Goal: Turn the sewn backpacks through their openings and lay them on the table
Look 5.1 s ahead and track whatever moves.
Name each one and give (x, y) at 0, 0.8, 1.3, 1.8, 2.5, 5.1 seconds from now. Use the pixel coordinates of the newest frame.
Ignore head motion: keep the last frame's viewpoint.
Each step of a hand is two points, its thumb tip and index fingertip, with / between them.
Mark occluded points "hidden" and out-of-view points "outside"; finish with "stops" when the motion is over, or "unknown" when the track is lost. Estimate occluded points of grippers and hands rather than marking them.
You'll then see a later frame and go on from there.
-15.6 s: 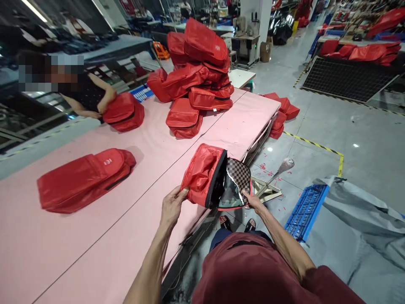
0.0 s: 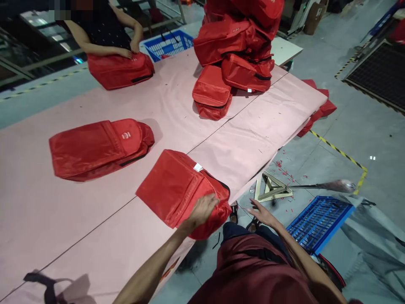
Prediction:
checkered backpack with red lining: (184, 193) (266, 189) (265, 203) (254, 197) (238, 192) (335, 186)
left hand: (218, 198)/(212, 203) (263, 213)/(243, 196) (257, 175)/(263, 157) (258, 192)/(275, 178) (237, 226)/(245, 217) (344, 160)/(324, 162)
right hand: (247, 209)/(247, 201) (295, 188)/(281, 191) (292, 194)/(278, 192) (259, 186)/(249, 170) (233, 158)/(235, 157) (386, 184)/(366, 192)

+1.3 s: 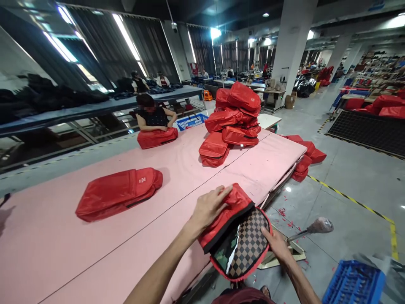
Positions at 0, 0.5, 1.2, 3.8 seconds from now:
checkered backpack with red lining: (235, 234) (224, 226) (220, 230) (311, 223)
left hand: (226, 204)/(230, 190) (224, 217)/(233, 203) (220, 283)/(229, 268) (313, 196)/(300, 200)
right hand: (261, 227)/(255, 229) (235, 220)/(224, 203) (215, 194)/(216, 193) (362, 220)/(349, 231)

